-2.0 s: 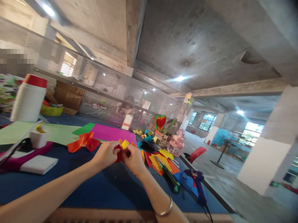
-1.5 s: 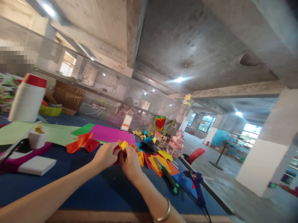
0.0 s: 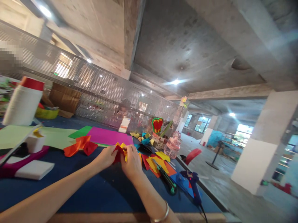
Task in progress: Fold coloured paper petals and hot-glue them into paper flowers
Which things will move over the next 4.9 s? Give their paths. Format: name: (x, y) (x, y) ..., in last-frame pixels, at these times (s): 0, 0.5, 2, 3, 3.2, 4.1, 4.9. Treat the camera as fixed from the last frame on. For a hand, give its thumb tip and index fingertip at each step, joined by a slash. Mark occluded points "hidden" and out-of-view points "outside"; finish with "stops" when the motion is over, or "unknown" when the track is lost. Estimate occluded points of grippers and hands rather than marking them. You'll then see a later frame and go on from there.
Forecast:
red, yellow and orange folded paper petal cluster: (122, 151) (122, 151) (127, 156) (125, 151) stops
dark blue hot glue gun: (193, 181) (193, 181) hidden (131, 163) (131, 162) (136, 164) (137, 165)

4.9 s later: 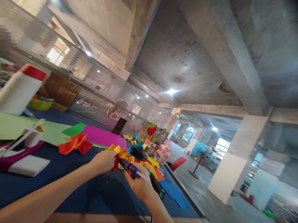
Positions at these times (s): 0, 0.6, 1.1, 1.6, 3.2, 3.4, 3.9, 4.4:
dark blue hot glue gun: (130, 168) (129, 170) (182, 177) hidden hidden (180, 188) stops
right hand: (127, 171)/(127, 170) (127, 175)/(127, 174) (177, 177)/(177, 178) unknown

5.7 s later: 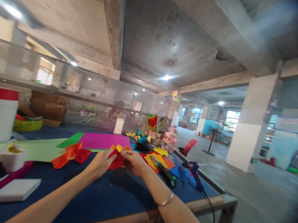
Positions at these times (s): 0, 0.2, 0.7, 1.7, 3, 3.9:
left hand: (117, 154)/(119, 158) (117, 155)/(119, 159) (115, 157)/(117, 161) (113, 157)/(116, 155) (114, 156)/(117, 158) (110, 149)/(109, 150)

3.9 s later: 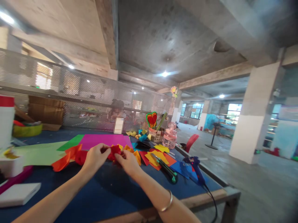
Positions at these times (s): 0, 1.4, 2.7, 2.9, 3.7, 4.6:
red, yellow and orange folded paper petal cluster: (118, 152) (119, 155) (123, 157) (123, 157) (122, 154) (122, 154)
dark blue hot glue gun: (196, 166) (196, 166) (173, 157) (169, 155) (130, 166) (130, 169)
left hand: (109, 149)/(109, 150) (115, 158)/(119, 158) unknown

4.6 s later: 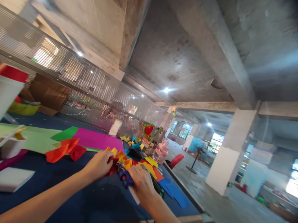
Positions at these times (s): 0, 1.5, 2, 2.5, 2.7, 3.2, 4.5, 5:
dark blue hot glue gun: (125, 176) (129, 178) (177, 173) (177, 183) stops
left hand: (111, 160)/(113, 163) (110, 158)/(112, 163) (111, 160)/(113, 161) (111, 161)/(112, 162) (112, 161)/(113, 163) (109, 155)/(110, 157) (110, 158)/(113, 159) (109, 159)/(112, 160)
right hand: (127, 179)/(128, 176) (132, 182)/(132, 180) (174, 174)/(174, 179) (173, 185)/(176, 190) (176, 188)/(180, 187) (116, 159)/(115, 155) (117, 161)/(112, 160) (114, 157)/(115, 162)

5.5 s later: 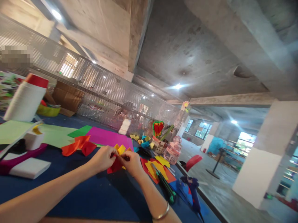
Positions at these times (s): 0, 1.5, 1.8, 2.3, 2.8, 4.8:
left hand: (113, 157)/(117, 159) (115, 158)/(116, 159) (112, 151)/(113, 153) (112, 155)/(115, 156) (113, 147)/(113, 148) unknown
right hand: (118, 156)/(119, 161) (117, 161)/(117, 162) (120, 154)/(117, 158) (118, 158)/(117, 159) (123, 150)/(117, 157) (171, 193)/(169, 197)

